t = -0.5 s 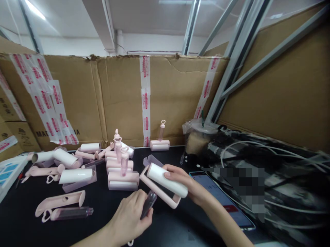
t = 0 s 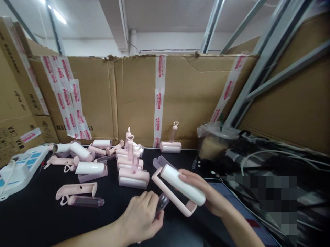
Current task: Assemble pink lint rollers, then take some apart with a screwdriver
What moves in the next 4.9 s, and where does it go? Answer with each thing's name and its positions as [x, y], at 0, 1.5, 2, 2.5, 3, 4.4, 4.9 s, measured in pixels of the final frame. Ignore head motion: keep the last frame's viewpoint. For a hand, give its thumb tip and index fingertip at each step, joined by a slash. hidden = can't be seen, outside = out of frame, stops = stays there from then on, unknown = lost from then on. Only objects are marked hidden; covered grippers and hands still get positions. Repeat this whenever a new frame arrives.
white adhesive roll: [183, 185] [166, 185] [161, 187] [159, 189] [160, 189] [157, 180] [171, 162]
pink roller frame with heart handle: [171, 196] [167, 200] [164, 201] [162, 203] [162, 203] [159, 194] [177, 153]
left hand: [158, 210]/[159, 206] [156, 178]/[148, 173] [150, 177]/[151, 180] [152, 180]/[148, 181] [151, 181]/[148, 182] [145, 176]/[149, 173] [148, 183]/[160, 189]
right hand: [180, 175]/[178, 182] [178, 172]/[172, 183] [171, 180]/[176, 186] [170, 183]/[181, 186] [170, 183]/[182, 187] [172, 204]/[158, 203] [176, 154]/[177, 156]

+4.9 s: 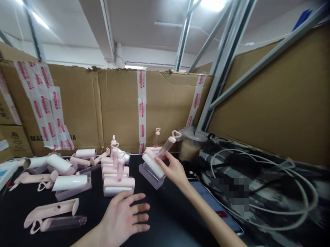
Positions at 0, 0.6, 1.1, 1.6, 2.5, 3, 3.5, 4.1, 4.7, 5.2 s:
white adhesive roll: [153, 166] [148, 178] [154, 161] [154, 161] hidden hidden hidden hidden hidden hidden
pink roller frame with heart handle: [158, 157] [152, 170] [155, 154] stops
clear purple roller cover: [151, 176] [150, 181] [154, 163] hidden hidden hidden hidden hidden hidden hidden
assembled pink lint roller: [119, 183] [119, 183] [119, 183] [139, 173] [161, 163] stops
assembled pink lint roller: [115, 171] [115, 171] [115, 171] [115, 171] [120, 174] [145, 145] [138, 147] [131, 149] stops
assembled pink lint roller: [112, 161] [112, 161] [112, 161] [112, 161] [112, 161] [112, 161] [114, 166] [107, 172] [131, 158] [132, 156]
white adhesive roll: [125, 157] [125, 157] [125, 157] [125, 157] [125, 157] [125, 157] [125, 157] [122, 160] [140, 182] [135, 180]
clear purple roller cover: hidden hidden hidden hidden hidden hidden hidden [123, 166] [138, 191] [133, 188]
left hand: [132, 190]/[144, 194] [134, 195]/[144, 199] [145, 219]/[154, 222] [147, 226]/[154, 225] [144, 222]/[148, 220] [106, 166]/[106, 151] [110, 174]/[113, 157] [97, 176]/[105, 163] [127, 157]/[126, 153] [118, 158]/[118, 148]
right hand: [157, 158]/[159, 160] [154, 179]/[154, 167] [152, 160]/[155, 150] unknown

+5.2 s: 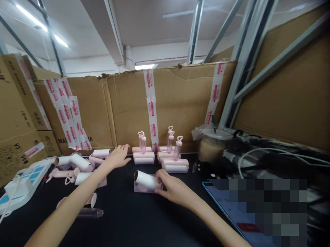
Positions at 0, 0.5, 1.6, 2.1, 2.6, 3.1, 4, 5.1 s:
clear purple roller cover: [145, 188] [146, 185] [152, 185] stops
pink roller frame: hidden hidden [162, 164] [150, 176] [147, 178] [148, 175] [144, 190] [144, 176]
clear handle with heart loop: hidden hidden [131, 183] [146, 203] [135, 206] [136, 198] [138, 209] [131, 192]
right hand: [158, 191]/[159, 183] [151, 188]/[148, 173] [168, 157]/[166, 157] [156, 172]/[153, 169] [152, 174]/[146, 170] [155, 173]/[148, 170] [154, 184]/[147, 187] [169, 179]/[149, 163]

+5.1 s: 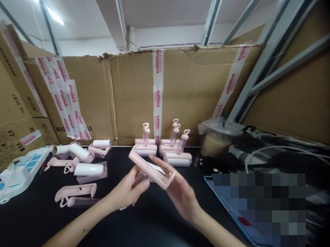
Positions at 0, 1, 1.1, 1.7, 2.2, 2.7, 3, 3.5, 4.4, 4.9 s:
white adhesive roll: [155, 169] [152, 165] [156, 159] [135, 175] [139, 178] [139, 179] [140, 178] [138, 180] [137, 183] [135, 185]
pink roller frame: [150, 171] [145, 202] [145, 201] [147, 207] stops
clear handle with heart loop: [135, 187] [123, 214] [121, 217] [148, 208] stops
small pink end cap: hidden [149, 175] [149, 175] [147, 173] [146, 170] [142, 172] [143, 171] [140, 171] [136, 172] [134, 175]
left hand: [148, 182]/[148, 167] [141, 207]/[130, 205] [142, 201]/[129, 193] [139, 172]/[136, 164] [146, 186]/[142, 173] [146, 186]/[142, 171] [147, 186]/[143, 172] [145, 184]/[143, 169] [144, 187]/[137, 165] [142, 189]/[134, 161]
right hand: [181, 177]/[156, 158] [153, 169]/[151, 161] [155, 163]/[152, 156] [152, 177]/[148, 176] [148, 161]/[147, 170] [147, 165]/[143, 165] [148, 169]/[142, 164] [142, 178]/[128, 173] [137, 177]/[132, 170] [136, 182]/[129, 178]

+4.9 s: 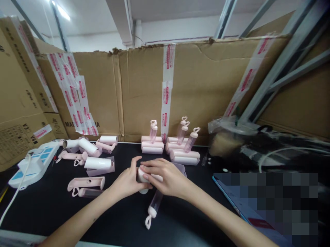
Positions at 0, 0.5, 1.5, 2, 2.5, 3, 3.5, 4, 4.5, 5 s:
white adhesive roll: [143, 180] [139, 179] [140, 165] [140, 165] [165, 158] [176, 171] [174, 173] [154, 187] [147, 169] [149, 176]
pink roller frame: [158, 178] [158, 178] [158, 178] [158, 178] [158, 178] [171, 175] [172, 177] [161, 202] [158, 183] [156, 190]
clear handle with heart loop: [156, 202] [156, 202] [156, 202] [156, 202] [156, 202] [146, 181] [148, 184] [129, 211] [137, 204] [141, 214]
small pink end cap: hidden hidden [159, 153] [150, 161] hidden hidden hidden hidden hidden hidden
left hand: [150, 184]/[142, 157] [143, 180]/[144, 169] [135, 158]/[138, 159] [134, 159]/[138, 159] [162, 203]/[152, 176] [144, 191]/[152, 174] [149, 195]/[153, 176] [153, 175]/[149, 167] [142, 163]/[141, 159] [143, 165]/[145, 166]
right hand: [145, 177]/[138, 173] [165, 169]/[160, 168] [160, 156]/[156, 147] [147, 175]/[149, 153] [173, 147]/[168, 145] [167, 155]/[167, 160] [168, 154]/[165, 158] [152, 159]/[145, 168] [162, 164]/[159, 175] [162, 170]/[163, 171]

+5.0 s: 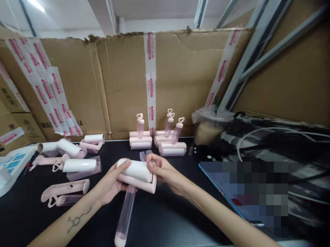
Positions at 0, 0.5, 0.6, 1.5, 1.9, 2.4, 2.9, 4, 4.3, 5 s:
white adhesive roll: [136, 170] [137, 173] [137, 173] [134, 162] [144, 162] [141, 174] [140, 179] [143, 154] [143, 154] hidden
clear purple roller cover: [145, 156] [145, 156] [145, 156] [145, 156] [145, 156] [144, 183] [142, 184] [143, 157] [143, 157] hidden
pink roller frame: [136, 183] [139, 186] [139, 186] [136, 173] [148, 153] [144, 165] [142, 169] [143, 148] stops
clear handle with heart loop: [126, 214] [133, 215] [133, 215] [138, 208] [153, 135] [145, 145] [144, 153] [142, 133] stops
white adhesive roll: [79, 165] [79, 165] [79, 165] [79, 165] [79, 165] [79, 165] [79, 165] [76, 166] [84, 171] [145, 159]
clear purple roller cover: [84, 174] [84, 174] [84, 174] [84, 174] [84, 174] [84, 174] [84, 174] [80, 175] [88, 180] [146, 169]
pink roller frame: [65, 189] [65, 189] [65, 189] [65, 189] [65, 189] [65, 189] [65, 189] [65, 189] [85, 190] [147, 181]
clear handle with heart loop: [68, 200] [68, 200] [68, 200] [68, 200] [68, 200] [68, 200] [68, 200] [68, 200] [93, 202] [155, 193]
left hand: [129, 160]/[132, 161] [132, 164]/[134, 164] [132, 165]/[134, 164] [121, 151]/[138, 158] [135, 173]/[127, 154] [139, 183]/[133, 163] [139, 184]/[137, 159] [68, 188]/[68, 164] [79, 208]/[89, 192] [141, 194]/[145, 178]
right hand: [147, 162]/[150, 163] [146, 163]/[155, 164] [145, 164]/[155, 165] [150, 167]/[138, 160] [148, 157]/[146, 158] [146, 169]/[146, 164] [144, 169]/[140, 170] [86, 179]/[89, 167] [104, 175]/[103, 171] [161, 165]/[156, 162]

